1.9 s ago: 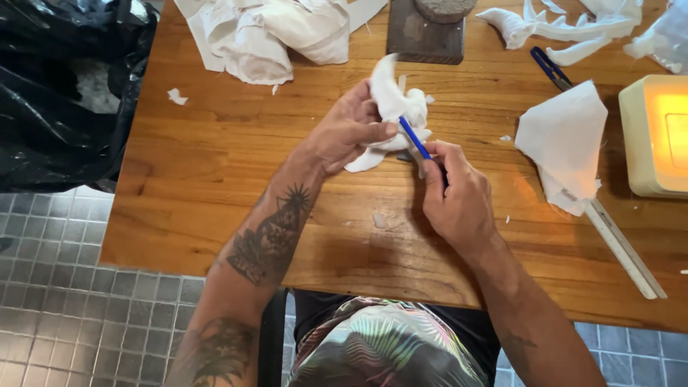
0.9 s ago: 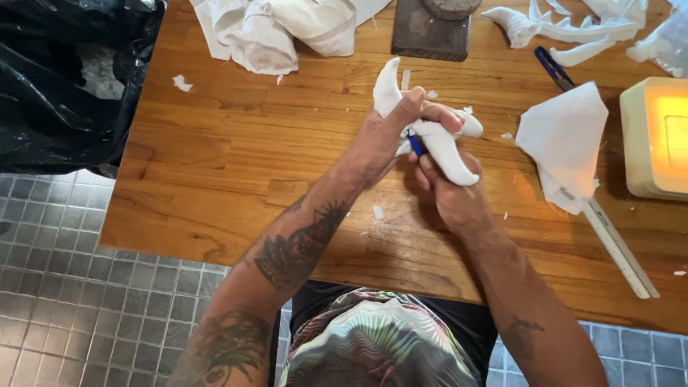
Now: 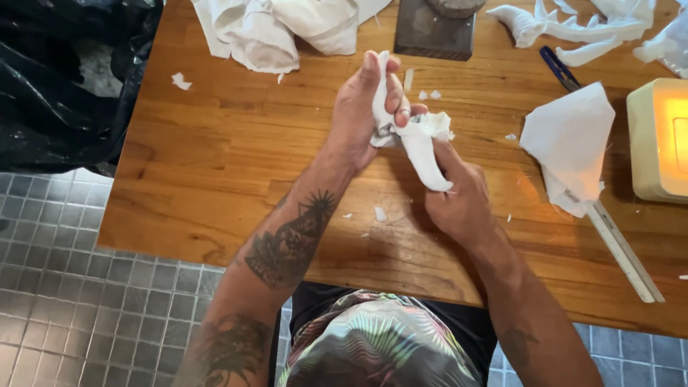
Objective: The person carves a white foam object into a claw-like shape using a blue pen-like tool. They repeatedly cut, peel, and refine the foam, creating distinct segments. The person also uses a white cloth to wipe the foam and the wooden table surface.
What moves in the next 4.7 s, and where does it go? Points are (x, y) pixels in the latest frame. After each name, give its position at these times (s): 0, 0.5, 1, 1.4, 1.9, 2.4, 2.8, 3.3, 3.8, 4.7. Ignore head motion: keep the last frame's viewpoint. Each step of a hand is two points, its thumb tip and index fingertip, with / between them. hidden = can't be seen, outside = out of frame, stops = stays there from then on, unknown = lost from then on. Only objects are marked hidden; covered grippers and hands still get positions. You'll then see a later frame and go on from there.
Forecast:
white fabric claw-shaped piece: (409, 127) (415, 128) (416, 112) (420, 117) (419, 114) (430, 121) (445, 133) (437, 132) (456, 134) (448, 130)
blue pen: hidden hidden (418, 129) (417, 136) (418, 135) (426, 135) (430, 140) (436, 147) hidden hidden
left hand: (369, 55)/(398, 69) (377, 64)/(410, 77) (376, 61)/(398, 60) (379, 69)/(411, 60) (375, 66)/(405, 58) (398, 79)/(425, 72) (422, 102)/(444, 107) (399, 83)/(423, 95) (442, 108)/(456, 128) (442, 102)/(482, 123)
right hand: (439, 181)/(417, 140) (427, 173)/(409, 160) (427, 149)/(425, 134) (425, 155)/(433, 133) (423, 154)/(430, 131) (435, 145)/(424, 162) (445, 138)/(428, 159) (446, 157)/(435, 161) (454, 146)/(445, 165) (450, 147)/(441, 168)

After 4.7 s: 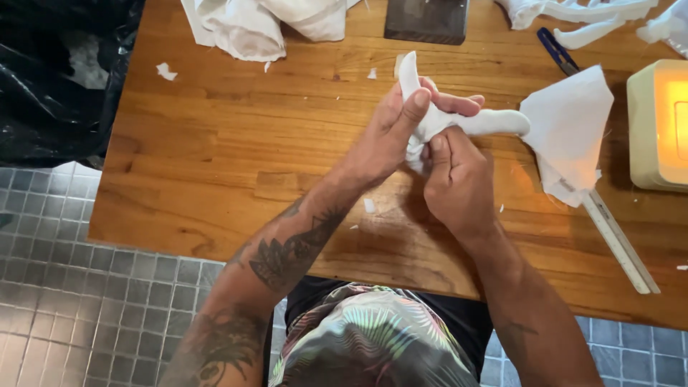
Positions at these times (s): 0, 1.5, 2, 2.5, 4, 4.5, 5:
white fabric claw-shaped piece: (435, 120) (427, 120) (412, 120) (411, 114) (401, 108) (385, 86) (399, 106)
blue pen: hidden (438, 127) (426, 135) (420, 129) (412, 127) (432, 142) hidden
left hand: (427, 91)/(472, 113) (425, 92)/(437, 85) (401, 79)/(418, 77) (399, 85)/(417, 79) (383, 71)/(402, 65) (340, 51)/(360, 48) (363, 51)/(410, 79)
right hand: (440, 138)/(432, 160) (445, 134)/(441, 152) (439, 146)/(433, 165) (429, 132)/(424, 157) (426, 138)/(422, 162) (448, 161)/(452, 165) (408, 131)/(483, 56)

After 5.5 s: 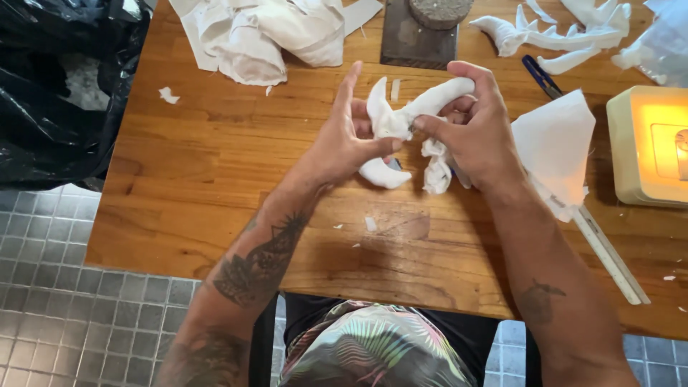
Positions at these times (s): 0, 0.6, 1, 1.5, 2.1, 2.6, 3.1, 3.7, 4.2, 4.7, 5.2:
white fabric claw-shaped piece: (406, 120) (419, 132) (418, 146) (412, 143) (395, 151) (407, 169) (402, 158) (402, 153) (374, 154) stops
left hand: (400, 144)/(352, 65) (394, 128)/(407, 116) (399, 145)/(404, 141) (396, 145)/(390, 141) (391, 148)/(391, 135) (397, 149)/(394, 132) (391, 141)/(393, 126) (398, 151)/(397, 135) (344, 132)/(345, 131) (382, 142)/(367, 114) (386, 141)/(386, 115)
right hand: (415, 122)/(448, 70) (419, 145)/(437, 102) (424, 161)/(426, 116) (433, 141)/(432, 123) (393, 152)/(403, 149) (397, 153)/(401, 140) (400, 147)/(409, 139) (400, 143)/(406, 134) (434, 165)/(442, 152) (418, 158)/(423, 157) (405, 139)/(412, 133)

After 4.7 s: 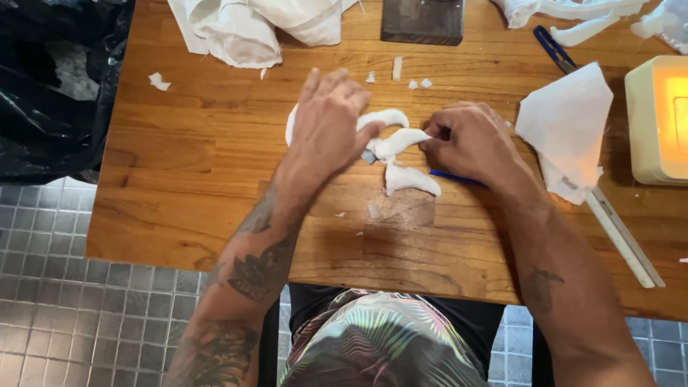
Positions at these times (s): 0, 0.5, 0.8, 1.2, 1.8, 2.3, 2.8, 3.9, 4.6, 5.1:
white fabric claw-shaped piece: (382, 142) (382, 141) (383, 142) (388, 143) (387, 141) (383, 143) (386, 140) (388, 138) (369, 134) (381, 125)
left hand: (386, 125)/(369, 96) (390, 124)/(390, 97) (392, 127)/(394, 102) (388, 131)/(392, 118) (389, 123)/(389, 109) (370, 131)/(388, 118) (399, 156)/(400, 141) (400, 169)/(386, 135) (343, 168)/(342, 137) (363, 136)/(359, 126)
right hand: (424, 142)/(429, 140) (410, 122)/(417, 115) (410, 115)/(419, 121) (401, 126)/(404, 103) (420, 172)/(428, 166) (425, 172)/(442, 162) (429, 155)/(438, 144) (448, 167)/(463, 157) (402, 93)/(398, 94) (419, 93)/(410, 87)

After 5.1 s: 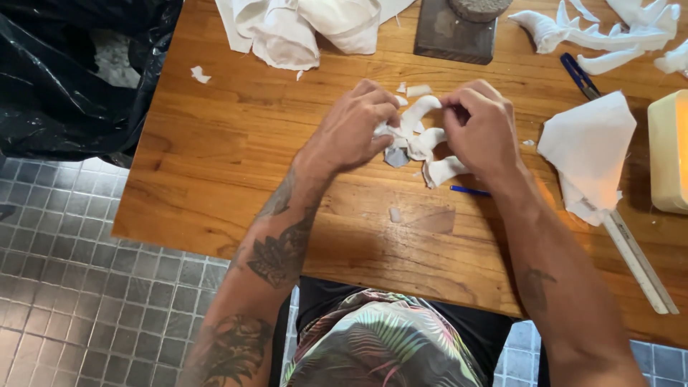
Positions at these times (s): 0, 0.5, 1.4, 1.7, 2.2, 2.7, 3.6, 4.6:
white fabric claw-shaped piece: (409, 134) (404, 116) (412, 120) (408, 126) (407, 141) (414, 142) (414, 137) (418, 126)
left hand: (390, 143)/(388, 133) (393, 118)/(388, 120) (389, 109)/(397, 108) (399, 118)/(401, 117) (407, 129)/(401, 127) (402, 138)/(408, 135) (408, 130)/(413, 129) (426, 113)/(426, 80)
right hand: (448, 107)/(440, 101) (399, 126)/(402, 124) (410, 128)/(415, 115) (415, 126)/(416, 123) (418, 141)/(407, 131) (416, 139)/(421, 126) (412, 139)/(417, 132) (427, 106)/(430, 106)

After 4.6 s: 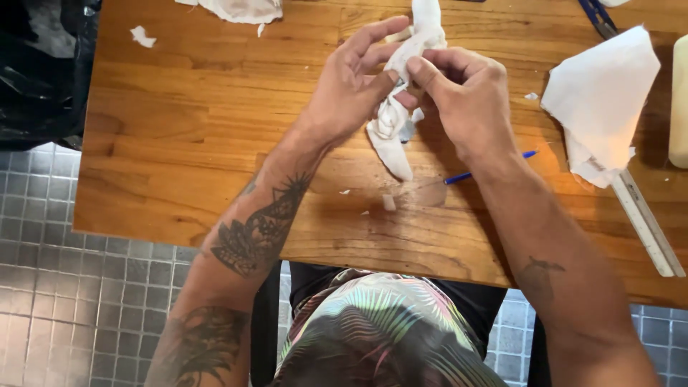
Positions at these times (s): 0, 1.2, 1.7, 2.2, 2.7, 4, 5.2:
white fabric claw-shaped piece: (400, 86) (410, 83) (397, 80) (398, 72) (406, 74) (391, 68) (395, 69)
left hand: (408, 70)/(408, 26) (410, 66)/(409, 29) (401, 67)/(400, 38) (403, 62)/(405, 32) (408, 72)/(406, 46) (400, 47)/(395, 13) (380, 81)/(386, 72)
right hand: (408, 60)/(414, 60) (410, 67)/(430, 45) (398, 80)/(413, 64) (398, 71)/(420, 54) (412, 62)/(428, 41) (389, 98)/(405, 111) (389, 107)/(404, 120)

